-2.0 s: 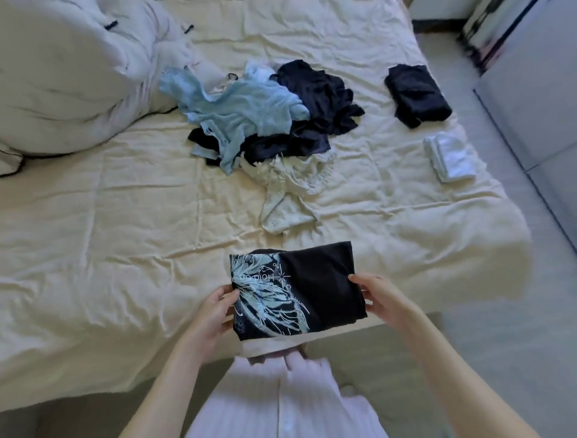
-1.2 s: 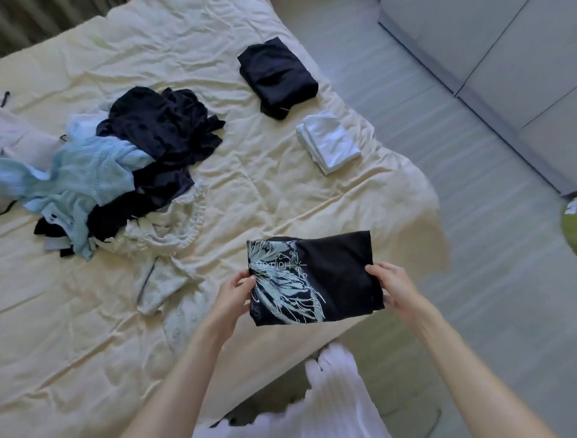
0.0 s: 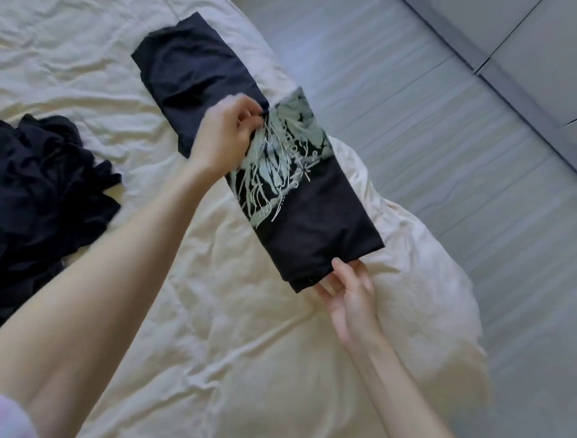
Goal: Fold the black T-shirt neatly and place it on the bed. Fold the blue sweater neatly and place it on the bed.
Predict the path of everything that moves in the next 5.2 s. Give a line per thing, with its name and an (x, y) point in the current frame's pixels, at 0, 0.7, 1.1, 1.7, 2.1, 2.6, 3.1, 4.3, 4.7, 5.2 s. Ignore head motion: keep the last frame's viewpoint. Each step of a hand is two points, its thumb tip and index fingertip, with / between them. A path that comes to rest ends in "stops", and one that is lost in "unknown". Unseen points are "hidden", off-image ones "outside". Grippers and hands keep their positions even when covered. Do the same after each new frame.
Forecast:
black T-shirt with pale print: (302, 194) (298, 203) (298, 210) stops
light blue knit sweater: outside outside outside outside outside outside outside outside (38, 423) outside
left hand: (255, 114)/(257, 109) (292, 209)/(295, 173) (248, 368)/(236, 327) outside outside outside outside outside outside outside
right hand: (328, 261)/(334, 256) (303, 259)/(316, 222) (269, 371)/(277, 323) outside outside outside outside outside outside outside

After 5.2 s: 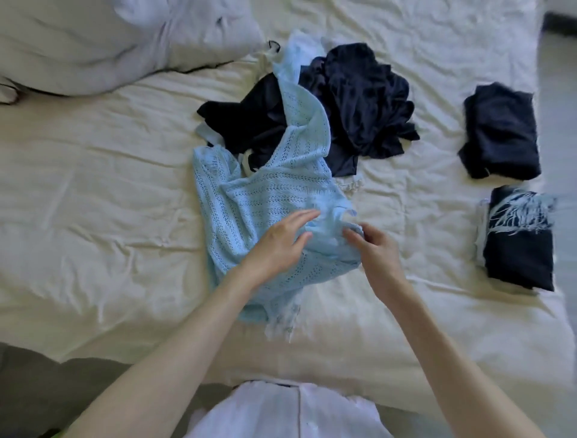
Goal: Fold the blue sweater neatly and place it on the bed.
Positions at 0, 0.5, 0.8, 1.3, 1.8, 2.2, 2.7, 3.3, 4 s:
light blue knit sweater: (275, 208) (302, 211) (376, 163) (258, 127) (101, 92) (126, 130) (30, 125) (31, 260) (91, 381)
left hand: (309, 230)/(319, 209) (376, 82)/(396, 37) unknown
right hand: (343, 234)/(337, 230) outside unknown

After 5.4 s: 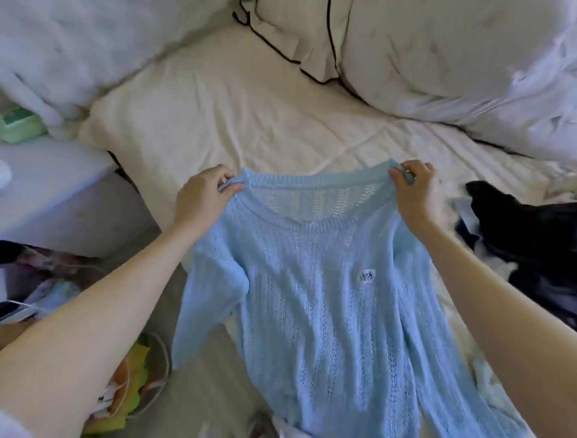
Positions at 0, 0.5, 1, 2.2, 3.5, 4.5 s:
light blue knit sweater: (323, 321) (318, 288) (313, 271) (306, 265) (316, 274) (324, 274)
left hand: (243, 181)/(232, 182) (263, 183)/(253, 177) (228, 160)/(230, 166) (159, 227)/(156, 238) (250, 282)/(244, 284) (381, 350)/(381, 331)
right hand: (396, 168)/(396, 171) (364, 179)/(368, 175) (380, 168)/(375, 170) (254, 257)/(262, 235) (321, 342)/(324, 314) (413, 348)/(398, 347)

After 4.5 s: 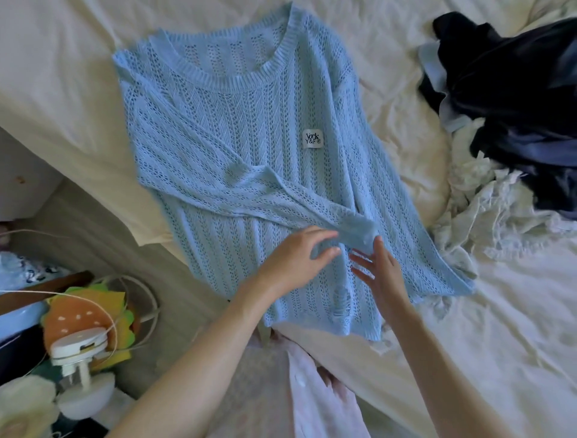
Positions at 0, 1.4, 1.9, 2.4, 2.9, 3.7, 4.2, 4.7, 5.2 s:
light blue knit sweater: (266, 181) (261, 180) (260, 177) (261, 173) (258, 174) (247, 183) (250, 173) (275, 176) (285, 172)
left hand: (336, 249)/(337, 229) (275, 228)/(280, 200) (302, 251)/(310, 220) (315, 256)/(321, 234) (249, 202)/(263, 210) (212, 252)/(218, 259) (248, 181)/(252, 176) (342, 108)/(336, 94) (341, 63)/(347, 58)
right hand: (372, 237)/(358, 239) (348, 248)/(347, 256) (384, 244)/(379, 252) (440, 237)/(434, 236) (298, 234)/(288, 227) (289, 225)/(289, 230) (339, 155)/(330, 167) (337, 145)/(342, 147) (387, 142)/(390, 138)

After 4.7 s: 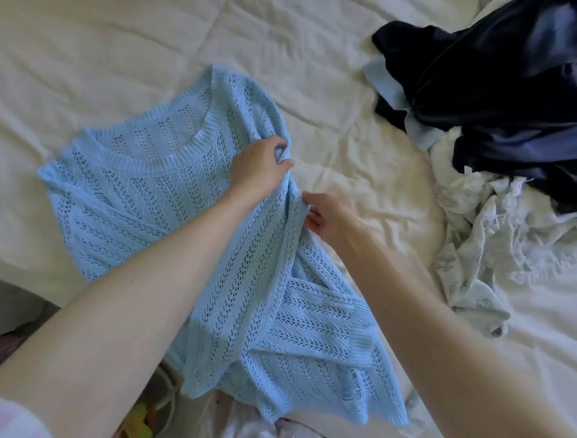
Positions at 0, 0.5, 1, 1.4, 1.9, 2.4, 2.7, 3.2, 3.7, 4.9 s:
light blue knit sweater: (236, 248) (245, 245) (243, 247) (233, 243) (217, 257) (201, 275) (207, 271) (213, 268) (223, 263) (212, 334)
left hand: (291, 158)/(283, 143) (277, 112)/(280, 107) (277, 99)/(276, 93) (224, 245)/(226, 239) (192, 326)/(192, 327) (145, 350)/(146, 350) (146, 363)/(152, 363) (168, 344)/(170, 350) (183, 390)/(185, 384) outside
right hand: (299, 197)/(303, 199) (354, 181)/(355, 175) (353, 182)/(358, 173) (311, 267)/(314, 261) (251, 295)/(261, 302) (209, 352)/(213, 345) (223, 367)/(218, 375) (207, 382)/(200, 349) (231, 400)/(219, 363) (433, 432)/outside

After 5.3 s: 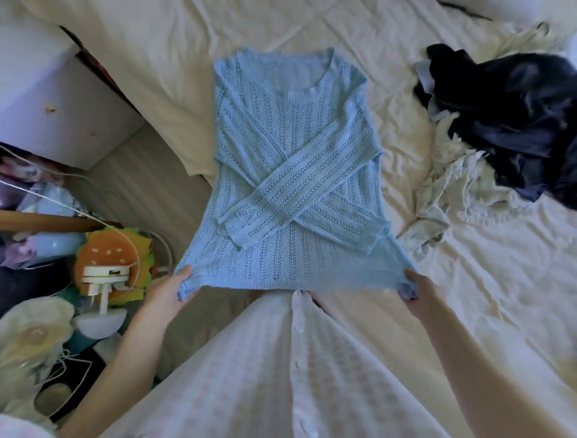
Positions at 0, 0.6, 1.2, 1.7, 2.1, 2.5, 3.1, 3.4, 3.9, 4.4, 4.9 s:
light blue knit sweater: (296, 172) (293, 119) (293, 90) (291, 101) (290, 95) (290, 95) (290, 95) (287, 99) (289, 98) (293, 121) (343, 112)
left hand: (192, 268)/(193, 273) (166, 104)/(169, 105) (186, 39)/(190, 33) (275, 86)/(283, 74) (286, 94)/(292, 74) (265, 77)/(262, 59) (223, 142)/(218, 127) (218, 152)/(227, 162) (202, 148)/(207, 153) (208, 155)/(207, 153) (335, 116)/(329, 111)
right hand: (400, 272)/(402, 276) (424, 114)/(423, 119) (393, 58)/(390, 55) (321, 63)/(319, 69) (314, 97)/(312, 82) (337, 73)/(342, 52) (314, 146)/(321, 135) (369, 138)/(379, 150) (385, 157)/(386, 156) (355, 165)/(364, 152) (376, 143)/(360, 146)

